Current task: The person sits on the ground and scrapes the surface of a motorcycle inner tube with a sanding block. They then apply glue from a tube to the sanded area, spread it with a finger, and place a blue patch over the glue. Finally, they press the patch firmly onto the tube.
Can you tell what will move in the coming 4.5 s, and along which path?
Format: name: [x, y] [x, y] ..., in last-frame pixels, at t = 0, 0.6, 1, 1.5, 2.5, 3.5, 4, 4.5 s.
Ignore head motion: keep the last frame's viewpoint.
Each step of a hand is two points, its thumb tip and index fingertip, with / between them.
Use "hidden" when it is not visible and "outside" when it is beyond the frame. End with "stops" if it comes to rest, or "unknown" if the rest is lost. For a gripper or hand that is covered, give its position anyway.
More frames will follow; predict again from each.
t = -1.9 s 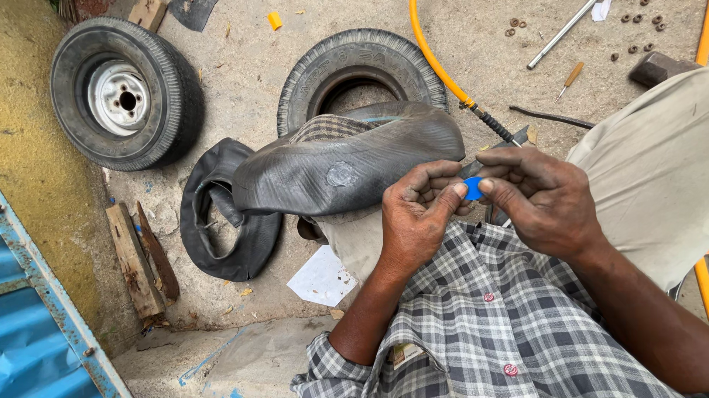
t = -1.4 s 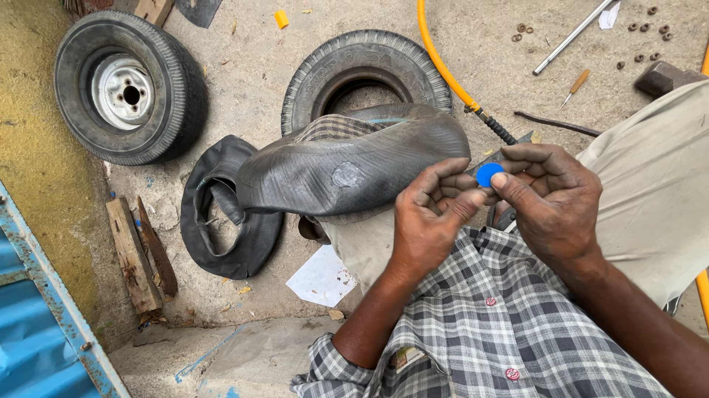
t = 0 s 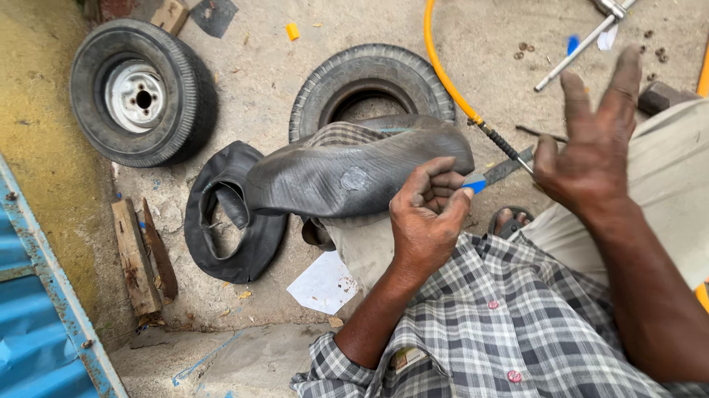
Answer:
small round tire patch: [473, 187] [476, 188] [466, 185] [471, 191] [469, 184] [465, 189] [412, 179] [405, 175]
blue patch backing piece: [573, 45] [520, 99] stops
blue patch backing piece: [475, 187] [483, 187] [475, 190] [476, 190] [487, 178] hidden hidden [519, 191]
left hand: [467, 192]/[455, 160] [470, 200]/[452, 161] [458, 190]/[448, 161] [462, 190]/[454, 166] [453, 184]/[439, 167] [448, 191]/[444, 174] [326, 207]/[339, 201] [317, 199]/[347, 179]
right hand: [525, 144]/[537, 101] [486, 183]/[486, 139] [477, 188]/[473, 150] [483, 192]/[478, 163] [488, 178]/[500, 146] [477, 198]/[473, 184] [430, 184]/[421, 149] [419, 174]/[404, 140]

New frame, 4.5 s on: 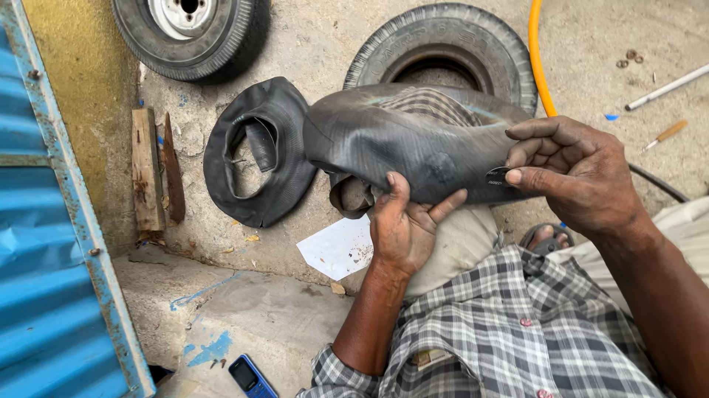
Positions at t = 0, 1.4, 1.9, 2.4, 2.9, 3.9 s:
black rubber inner tube with blue stripe: [415, 149] [409, 141] [408, 140] [408, 142] [413, 123] [559, 67]
small round tire patch: [500, 176] [444, 165] [439, 165] [442, 167] [449, 143] [499, 112]
left hand: [391, 173]/[424, 160] [395, 167]/[432, 160] [395, 166]/[433, 161] [392, 171]/[429, 161] [403, 138]/[438, 129] [483, 95]/[493, 110]
right hand: [518, 179]/[513, 138] [459, 152]/[449, 122] [450, 154]/[445, 123] [448, 158]/[451, 107] [438, 144]/[453, 75] [500, 103]/[524, 79]

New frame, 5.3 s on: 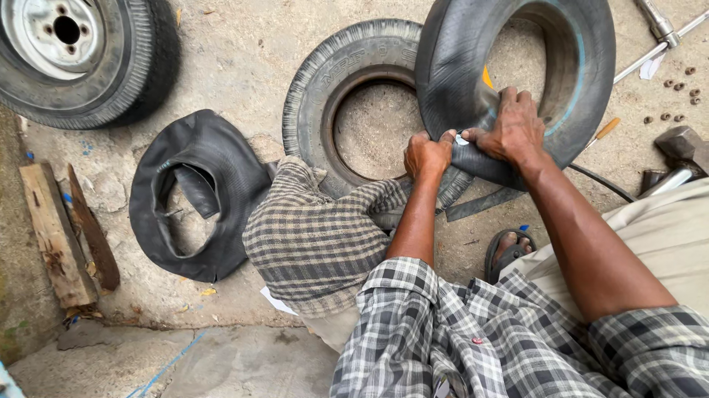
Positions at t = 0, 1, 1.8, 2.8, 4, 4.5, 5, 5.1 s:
small round tire patch: [462, 139] [462, 128] [460, 133] [464, 133] [468, 123] [458, 125] stops
left hand: [454, 130]/[436, 137] [461, 141]/[439, 111] [460, 145]/[436, 115] [472, 148]/[443, 117] [472, 139]/[441, 107] [469, 142]/[438, 109] stops
right hand: [466, 135]/[506, 95] [463, 125]/[495, 83] [459, 138]/[497, 80] [459, 124]/[495, 85] [465, 115]/[501, 77] [454, 118]/[487, 84] stops

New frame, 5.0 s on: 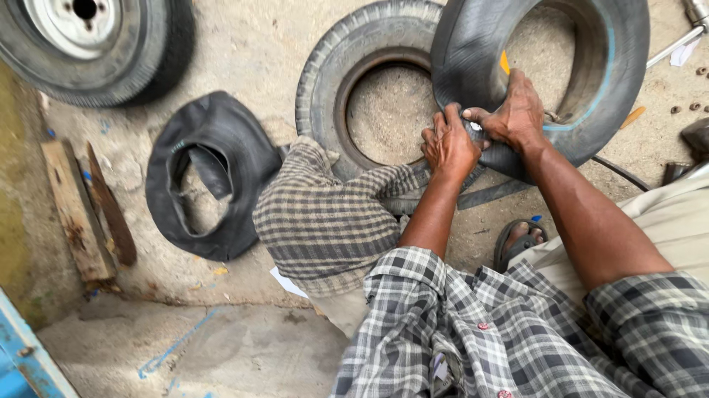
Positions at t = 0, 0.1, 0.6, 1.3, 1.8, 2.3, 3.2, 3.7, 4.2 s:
right hand: [469, 117]/[511, 78] [474, 115]/[510, 77] [473, 116]/[509, 84] [466, 132]/[512, 80] [460, 121]/[507, 79] [469, 133]/[512, 76] [471, 119]/[506, 77] [465, 123]/[509, 85] [471, 128]/[509, 72]

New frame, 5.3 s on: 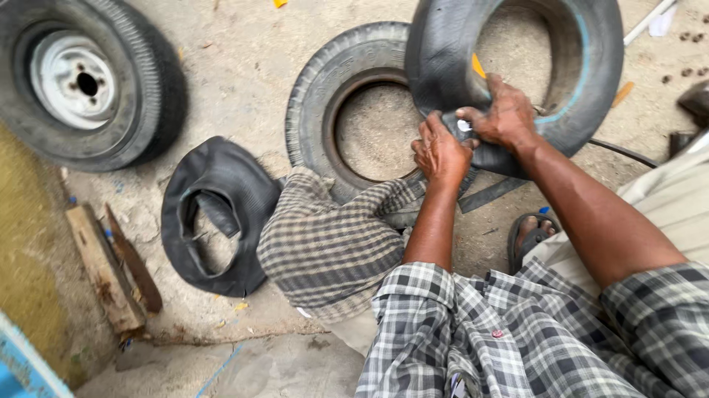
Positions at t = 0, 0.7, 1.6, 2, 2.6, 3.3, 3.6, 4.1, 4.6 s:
black rubber inner tube with blue stripe: [513, 66] [518, 66] [532, 64] [525, 66] [522, 60] [521, 65] [520, 63] [517, 61] [514, 58]
right hand: [463, 117]/[492, 79] [464, 123]/[489, 84] [462, 118]/[496, 81] [465, 132]/[497, 70] [467, 131]/[495, 69] [460, 128]/[493, 75] [464, 120]/[492, 66] [464, 114]/[492, 64] [460, 113]/[490, 65]

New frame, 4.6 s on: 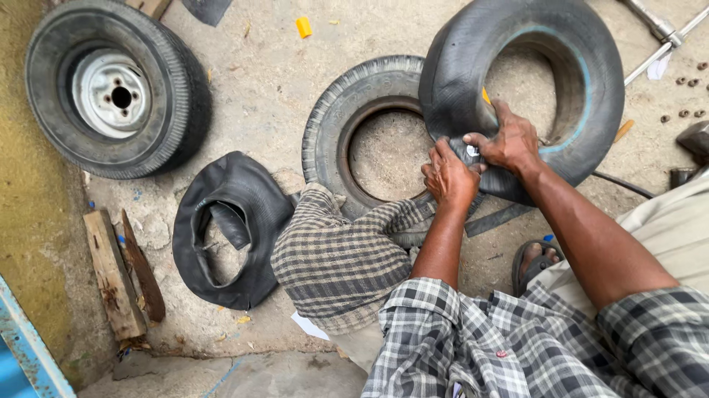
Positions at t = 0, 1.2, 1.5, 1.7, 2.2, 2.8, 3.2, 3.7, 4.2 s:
black rubber inner tube with blue stripe: [521, 97] [527, 98] [526, 99] [524, 98] [524, 103] [542, 97] [636, 99] [693, 96] [633, 94]
small round tire patch: [472, 150] [474, 150] [472, 153] [472, 155] [475, 153] [494, 142] [631, 89] hidden hidden
left hand: [483, 172]/[445, 143] [484, 171]/[446, 140] [483, 171]/[444, 140] [482, 170]/[442, 139] [485, 171]/[446, 141] [484, 136]/[448, 118] [413, 86]/[388, 69] [386, 110]/[362, 95] [368, 83]/[342, 67]
right hand: [468, 144]/[498, 102] [472, 154]/[501, 101] [463, 147]/[498, 101] [467, 154]/[497, 101] [471, 153]/[500, 104] [509, 113]/[523, 95] [667, 48]/[638, 55] [649, 67]/[684, 48] [481, 187]/[473, 133]

